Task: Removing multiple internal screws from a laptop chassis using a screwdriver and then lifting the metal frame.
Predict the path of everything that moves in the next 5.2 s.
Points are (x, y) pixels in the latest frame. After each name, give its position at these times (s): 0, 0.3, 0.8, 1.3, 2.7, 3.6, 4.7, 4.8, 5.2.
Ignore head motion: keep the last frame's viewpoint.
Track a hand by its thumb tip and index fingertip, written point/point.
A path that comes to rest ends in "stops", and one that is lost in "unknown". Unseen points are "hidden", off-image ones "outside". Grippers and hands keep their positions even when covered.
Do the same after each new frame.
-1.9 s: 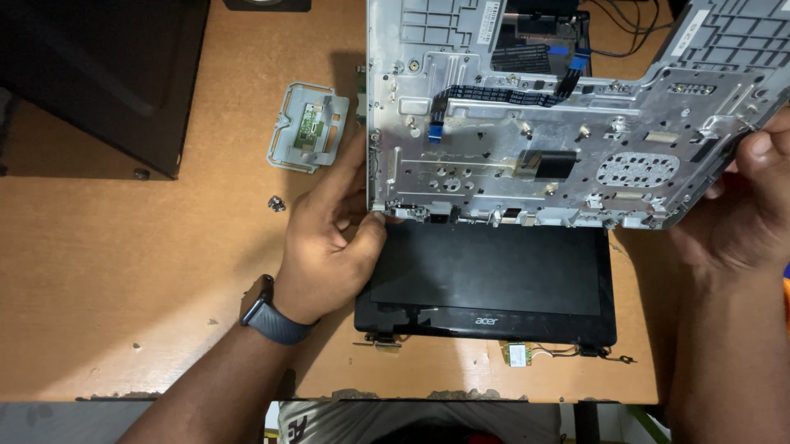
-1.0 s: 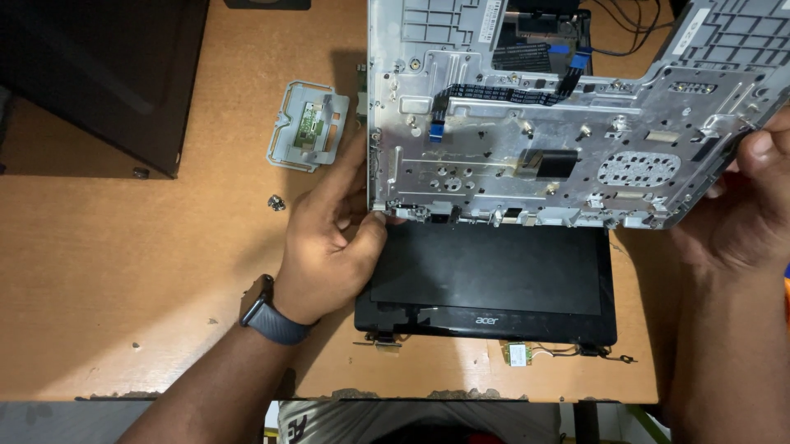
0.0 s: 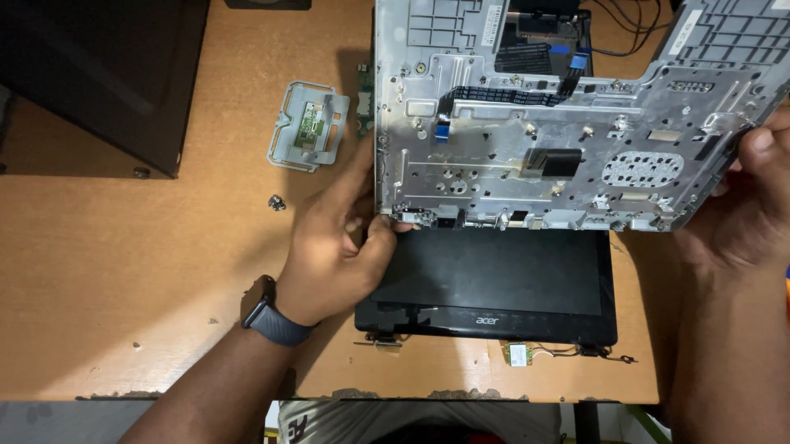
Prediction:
right hand: (749, 139)/(742, 151) (744, 140)/(737, 146) (750, 138)/(740, 153) (745, 139)/(740, 150) (743, 140)/(737, 148) (747, 141)/(744, 151) (743, 140)/(736, 165) (743, 139)/(736, 164) (746, 137)/(730, 134)

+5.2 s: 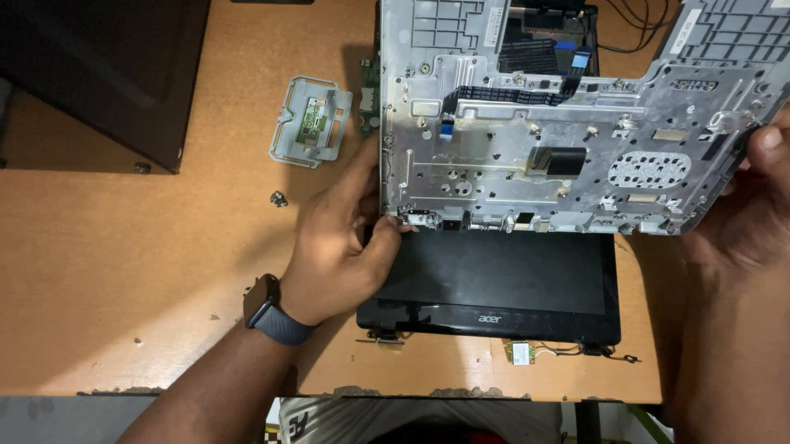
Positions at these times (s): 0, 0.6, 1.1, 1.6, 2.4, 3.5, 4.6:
right hand: (755, 138)/(738, 135) (761, 135)/(747, 106) (756, 140)/(749, 161) (757, 140)/(754, 140) (760, 137)/(753, 129) (763, 135)/(751, 110) (759, 139)/(750, 141)

